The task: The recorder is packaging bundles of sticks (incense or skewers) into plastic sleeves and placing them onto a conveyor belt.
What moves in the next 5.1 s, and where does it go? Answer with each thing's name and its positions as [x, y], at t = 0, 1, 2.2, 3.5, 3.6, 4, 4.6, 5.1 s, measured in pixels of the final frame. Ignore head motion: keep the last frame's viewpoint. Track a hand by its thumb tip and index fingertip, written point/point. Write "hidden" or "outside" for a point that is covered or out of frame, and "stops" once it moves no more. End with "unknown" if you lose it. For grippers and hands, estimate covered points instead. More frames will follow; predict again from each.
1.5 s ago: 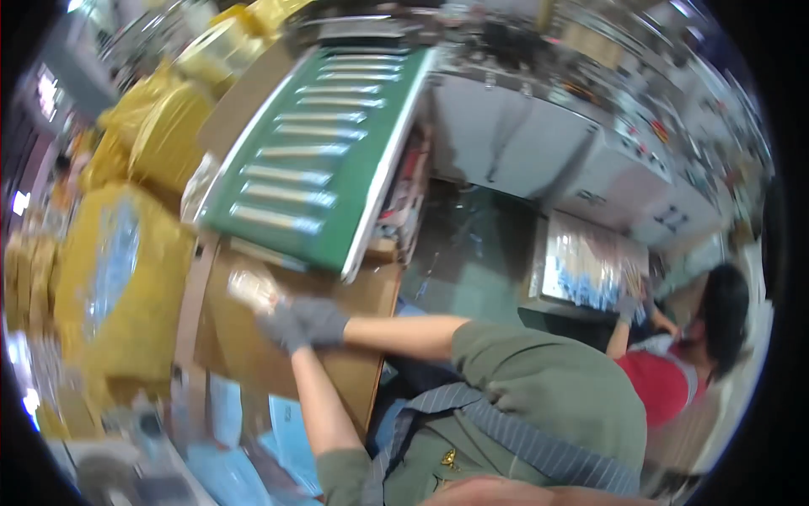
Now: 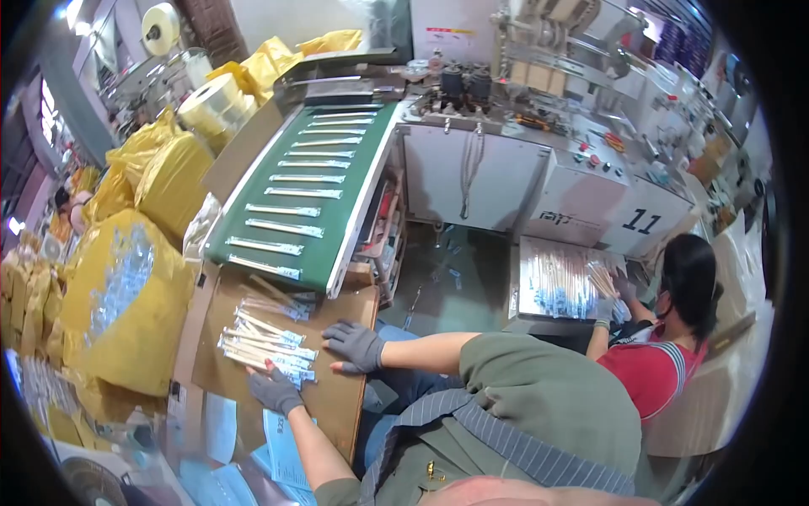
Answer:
right hand: [335, 366]/[328, 343] [337, 366]/[328, 342] [335, 366]/[328, 344] [338, 365]/[330, 342] [338, 365]/[330, 342] [338, 366]/[330, 343] [330, 350]/[316, 331] [339, 136]/[356, 118]

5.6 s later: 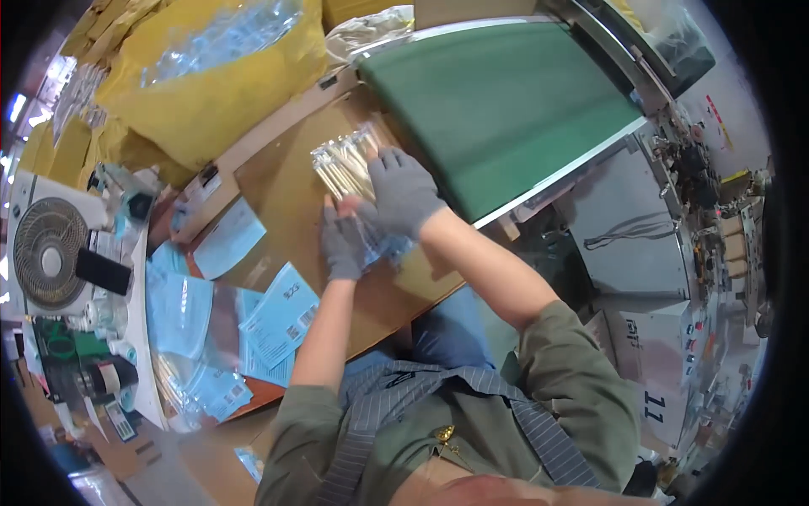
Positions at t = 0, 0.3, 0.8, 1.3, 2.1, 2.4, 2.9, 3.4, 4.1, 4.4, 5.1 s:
bundle of wrapped wooden sticks: [360, 190] [359, 199] [319, 234] [390, 390] [391, 380] [401, 369] [389, 389] [270, 343] [261, 460] [261, 472] hidden
blue and clear plastic bag: [257, 280] [257, 280] [257, 280] [257, 280] [309, 270] [287, 292] [345, 353] [283, 293] outside [259, 476] hidden
left hand: [352, 203]/[334, 195] [327, 181]/[338, 184] [346, 273]/[311, 205] [370, 368]/[374, 327] [332, 304]/[329, 307] [348, 325]/[344, 317] [376, 410]/[379, 405] [202, 308]/[202, 303] [233, 500]/[239, 480] [261, 469]/[253, 469] [290, 334]/[286, 324]
right hand: [369, 187]/[395, 141] [335, 180]/[372, 163] [328, 274]/[335, 161] [361, 352]/[344, 345] [348, 331]/[330, 307] [359, 315]/[352, 314] [413, 404]/[393, 389] [319, 259]/[312, 238] outside [213, 488]/[192, 478] [391, 347]/[385, 336]

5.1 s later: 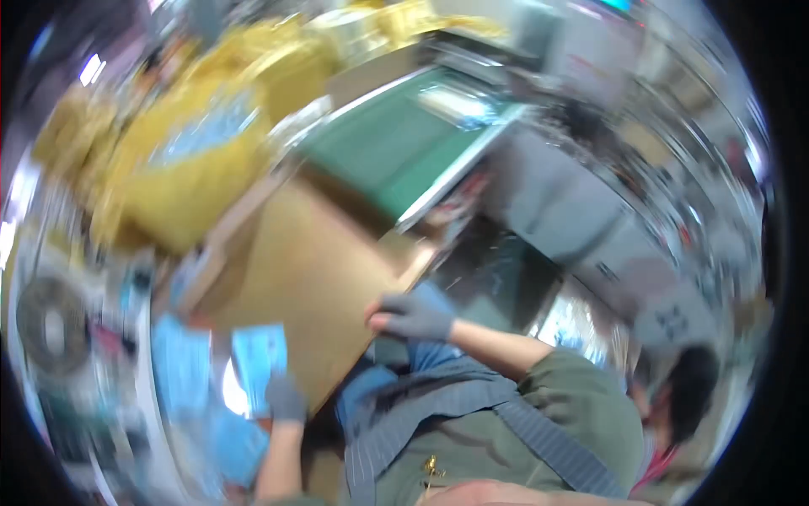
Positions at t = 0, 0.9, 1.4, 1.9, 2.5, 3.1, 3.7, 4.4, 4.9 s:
bundle of wrapped wooden sticks: [455, 106] [455, 106] [455, 106] [455, 106] [455, 106] [455, 106] [339, 235] [321, 257] [317, 259]
blue and clear plastic bag: hidden [212, 347] [280, 327] [306, 289] [282, 311] [259, 326] [238, 313] stops
left hand: [293, 380]/[287, 373] [238, 359]/[232, 367] [328, 342]/[320, 346] [312, 338]/[304, 343] [302, 326]/[293, 330] [293, 356]/[288, 364] [339, 306]/[309, 289] [307, 264]/[284, 258] [307, 262]/[281, 259]
right hand: [376, 322]/[369, 318] [348, 336]/[343, 330] [337, 347]/[333, 339] [309, 346]/[309, 343] [301, 341]/[295, 338] [269, 358]/[248, 338] [394, 259]/[396, 224] [358, 288]/[359, 259] [362, 294]/[367, 267]

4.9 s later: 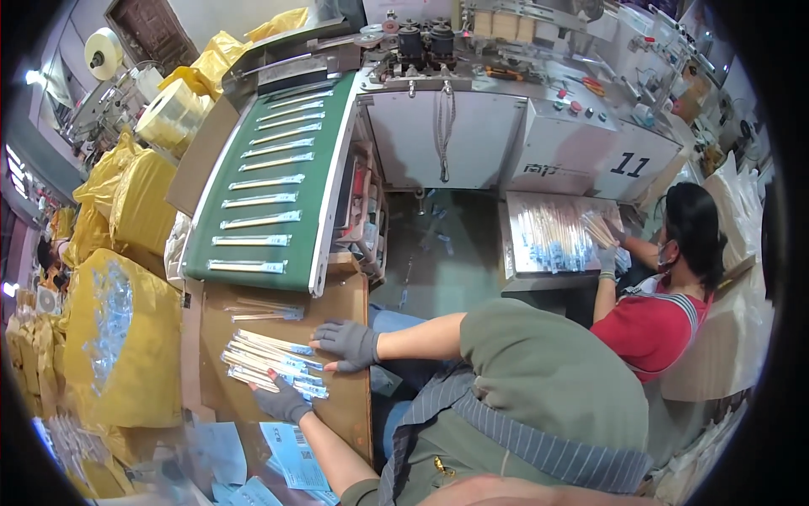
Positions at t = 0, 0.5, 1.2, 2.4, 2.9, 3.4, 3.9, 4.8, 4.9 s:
right hand: [329, 368]/[315, 343] [332, 367]/[316, 343] [331, 368]/[316, 344] [332, 369]/[316, 344] [332, 367]/[315, 344] [330, 367]/[315, 340] [325, 373]/[310, 347] [297, 298]/[273, 279] [275, 213]/[261, 187]

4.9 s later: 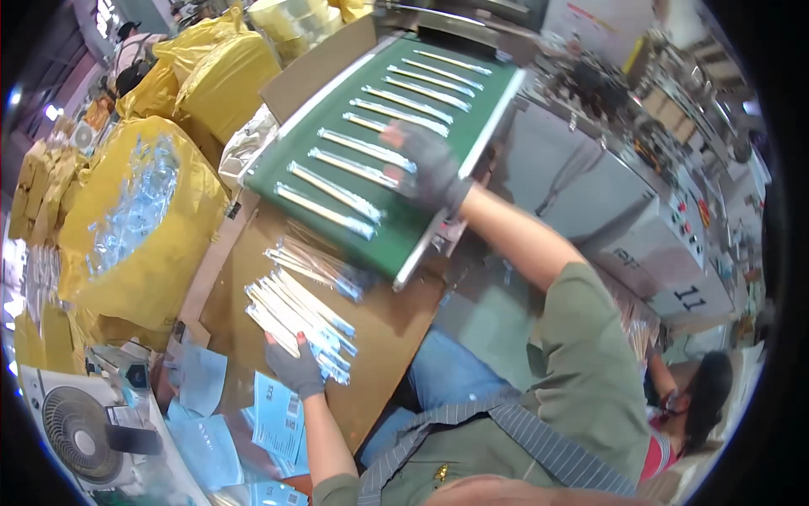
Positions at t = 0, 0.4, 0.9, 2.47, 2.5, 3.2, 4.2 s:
bundle of wrapped wooden sticks: [301, 324] [301, 324] [306, 320] [400, 446] [400, 446] [407, 428] [286, 465]
blue and clear plastic bag: [240, 397] [240, 397] [240, 397] [241, 402] [241, 402] [277, 423] [290, 432]
left hand: [299, 337]/[266, 333] [301, 348]/[270, 342] [280, 316]/[278, 319] [300, 432]/[288, 427] [299, 430]/[289, 427] [338, 407]/[332, 409] [236, 482]/[232, 466]
right hand: [391, 175]/[391, 139] [419, 94]/[436, 80] [282, 266]/[300, 232] [346, 421]/[351, 423] [346, 421]/[350, 423] [342, 409]/[332, 409] [268, 415]/[259, 413]

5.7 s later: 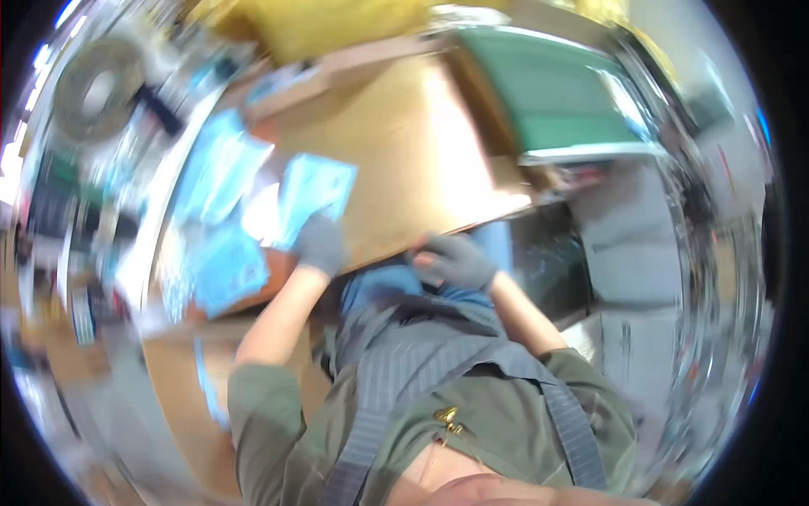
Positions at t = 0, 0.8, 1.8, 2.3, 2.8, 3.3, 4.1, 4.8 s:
bundle of wrapped wooden sticks: [623, 104] [623, 104] [623, 104] [623, 104] [623, 104] [623, 104] [441, 130] [421, 137]
blue and clear plastic bag: hidden [235, 168] [360, 161] [354, 143] [333, 131] [309, 154] stops
left hand: [338, 233]/[329, 223] [250, 170]/[243, 176] [382, 203]/[373, 200] [365, 197]/[355, 191] [328, 193]/[329, 181] [386, 193]/[373, 163] [387, 135]/[371, 128] [390, 136]/[362, 129]
right hand: [423, 260]/[418, 250] [421, 233]/[418, 222] [384, 222]/[378, 210] [355, 212]/[353, 178] [315, 197]/[314, 178] [468, 219]/[469, 205] [408, 184]/[422, 146] [438, 196]/[450, 178]

